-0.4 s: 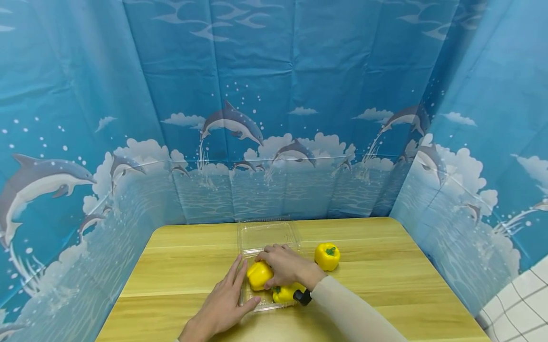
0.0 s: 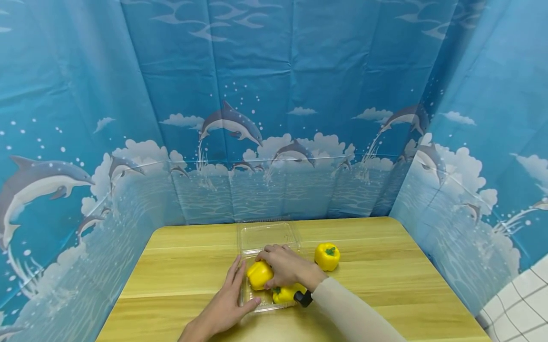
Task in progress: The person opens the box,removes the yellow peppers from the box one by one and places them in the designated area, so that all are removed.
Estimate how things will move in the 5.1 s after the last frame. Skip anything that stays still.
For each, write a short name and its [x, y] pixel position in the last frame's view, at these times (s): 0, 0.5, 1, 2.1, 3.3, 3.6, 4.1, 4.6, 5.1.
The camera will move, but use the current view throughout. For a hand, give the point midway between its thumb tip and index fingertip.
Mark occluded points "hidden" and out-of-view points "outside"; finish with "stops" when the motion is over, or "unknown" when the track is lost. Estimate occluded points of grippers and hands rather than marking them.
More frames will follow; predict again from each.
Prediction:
yellow bell pepper: [260, 276] [260, 273] [262, 269] [263, 266] [274, 264] [280, 263] [285, 262] [292, 259] [301, 258]
right hand: [267, 275] [267, 272] [269, 269] [270, 265] [282, 263] [286, 262] [291, 260] [297, 258] [305, 255]

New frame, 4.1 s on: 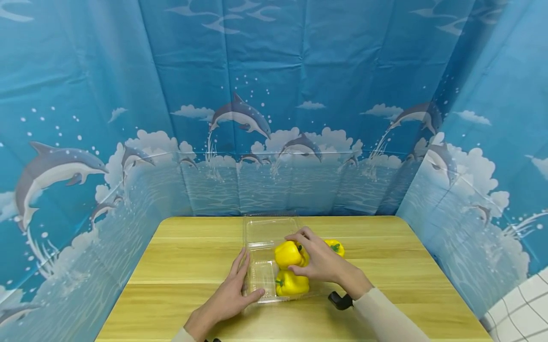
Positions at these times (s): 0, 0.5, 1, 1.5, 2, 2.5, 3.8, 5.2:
yellow bell pepper: [289, 255] [296, 253] [305, 252] [313, 250] [324, 249] [335, 245] [355, 240] [361, 245]
right hand: [295, 253] [301, 251] [309, 249] [319, 248] [330, 247] [342, 243] [361, 238] [365, 245]

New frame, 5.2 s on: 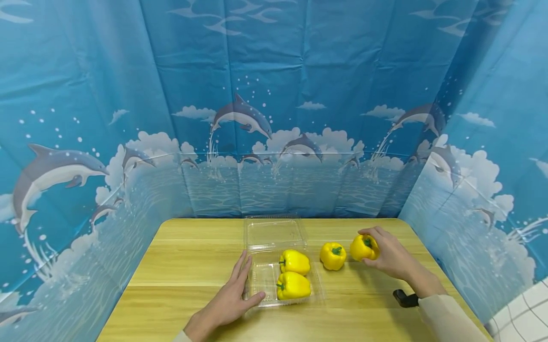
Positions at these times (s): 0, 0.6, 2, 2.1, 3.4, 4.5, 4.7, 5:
right hand: [367, 248] [366, 252] [362, 255] [362, 256] [362, 255] [355, 253] stops

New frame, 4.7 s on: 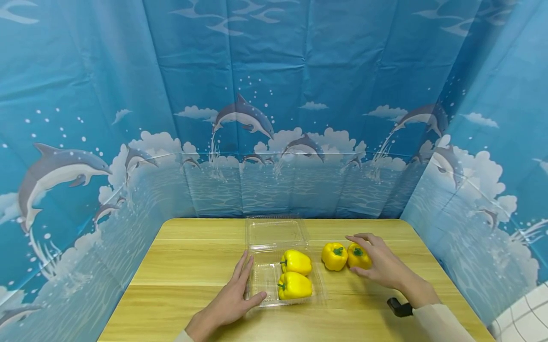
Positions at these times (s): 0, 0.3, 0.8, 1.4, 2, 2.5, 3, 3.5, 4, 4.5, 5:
right hand: [355, 253] [352, 253] [344, 254] [332, 260] [320, 267] [311, 273] [304, 277] [298, 281] [295, 283] stops

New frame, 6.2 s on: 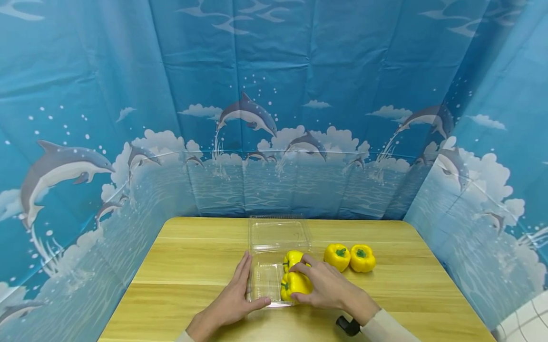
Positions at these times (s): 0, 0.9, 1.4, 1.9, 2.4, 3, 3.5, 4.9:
yellow bell pepper: [297, 286] [300, 286] [302, 285] [303, 281] [305, 278] [309, 276] [313, 274] [326, 269]
right hand: [298, 285] [302, 283] [306, 281] [309, 278] [311, 273] [317, 271] [320, 269] [334, 263]

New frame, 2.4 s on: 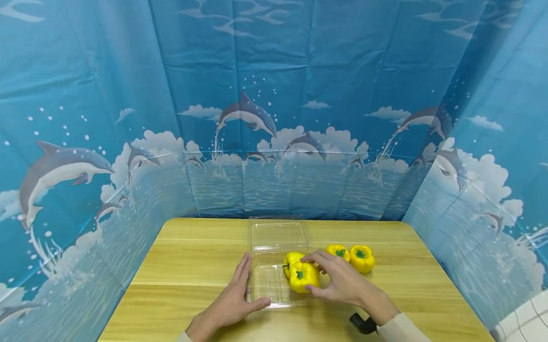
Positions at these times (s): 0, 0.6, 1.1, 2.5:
yellow bell pepper: [305, 278] [309, 276] [312, 274] [326, 269]
right hand: [311, 274] [317, 272] [319, 269] [333, 263]

